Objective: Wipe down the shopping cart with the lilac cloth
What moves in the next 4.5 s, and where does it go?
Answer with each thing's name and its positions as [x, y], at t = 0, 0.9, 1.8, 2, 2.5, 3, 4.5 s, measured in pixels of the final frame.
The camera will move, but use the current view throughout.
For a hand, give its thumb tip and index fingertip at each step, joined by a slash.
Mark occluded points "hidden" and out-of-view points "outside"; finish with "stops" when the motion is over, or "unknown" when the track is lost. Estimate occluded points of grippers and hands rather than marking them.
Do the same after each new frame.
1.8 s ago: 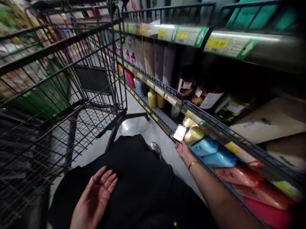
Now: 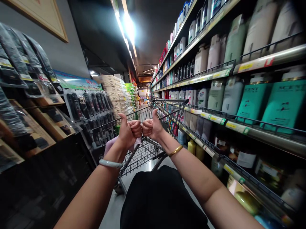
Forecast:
lilac cloth: [111, 146] [121, 147] [124, 145] [138, 139] [131, 138] [125, 148] [138, 140]
black wire shopping cart: [143, 137] [142, 137] [144, 134] [143, 132] [140, 132] [140, 133] [144, 133]
left hand: [120, 111]/[132, 128] [114, 129]/[112, 139] [117, 136]/[112, 147] [117, 136]/[111, 146] [117, 135]/[112, 145] [119, 135]/[114, 143] [119, 134]/[113, 144]
right hand: [157, 108]/[152, 125] [112, 146]/[116, 138] [122, 146]/[119, 142] [136, 136]/[135, 130] [136, 133]/[135, 128] [126, 142]/[125, 138] [138, 134]/[138, 130]

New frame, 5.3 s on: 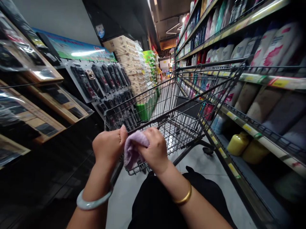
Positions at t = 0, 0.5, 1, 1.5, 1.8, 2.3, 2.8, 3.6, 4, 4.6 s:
lilac cloth: [134, 145] [137, 141] [138, 143] [140, 152] [140, 149] [149, 157] [148, 156] [165, 132] [170, 124] [182, 113]
black wire shopping cart: [170, 114] [169, 115] [169, 115] [170, 117] [168, 117] [166, 120] [166, 118] [163, 121] [163, 119] [167, 120]
left hand: [123, 128]/[121, 140] [123, 128]/[120, 140] [123, 127]/[120, 138] [125, 126]/[122, 138] [125, 126]/[123, 138] [125, 126]/[122, 139] [124, 126]/[121, 139] [125, 131]/[120, 145] [130, 132]/[127, 137] [192, 99]/[182, 108]
right hand: [135, 140]/[140, 139] [137, 144]/[135, 138] [137, 146]/[133, 141] [124, 164]/[124, 162] [125, 163]/[126, 157] [128, 173]/[130, 168] [131, 170]/[134, 166] [163, 127]/[162, 125] [168, 122]/[172, 113] [186, 113]/[187, 107]

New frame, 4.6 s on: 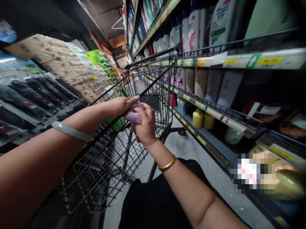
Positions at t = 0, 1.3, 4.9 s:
lilac cloth: [135, 115] [145, 100] [163, 88]
black wire shopping cart: [120, 130] [124, 123] [125, 122]
left hand: [138, 98]/[134, 110] [138, 100]/[140, 111] [138, 103]/[140, 112]
right hand: [139, 114]/[137, 108] [147, 103]/[145, 96] [165, 89]/[168, 80]

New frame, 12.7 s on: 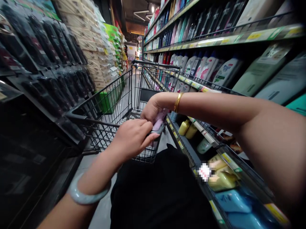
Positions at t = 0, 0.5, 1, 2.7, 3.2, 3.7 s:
lilac cloth: [159, 122] hidden hidden [179, 122] [170, 123] [166, 108]
black wire shopping cart: [127, 108] [131, 108] [133, 106] [145, 101] [144, 104] [139, 102]
left hand: [157, 134]/[147, 133] [139, 129]/[127, 132] [140, 123]/[131, 125] [172, 114]/[158, 119] [157, 112]/[147, 115] [159, 110]/[152, 113]

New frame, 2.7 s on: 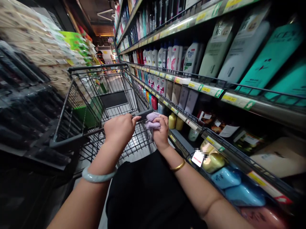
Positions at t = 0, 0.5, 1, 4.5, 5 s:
lilac cloth: [153, 122] [148, 124] [136, 111] [157, 114] hidden
left hand: [140, 117]/[129, 125] [125, 118]/[118, 123] [129, 115]/[124, 120] [149, 116]/[142, 118] [153, 109]/[147, 111]
right hand: [155, 125]/[153, 124] [150, 121]/[151, 115] [135, 116]/[138, 113] [155, 117]/[158, 111] unknown

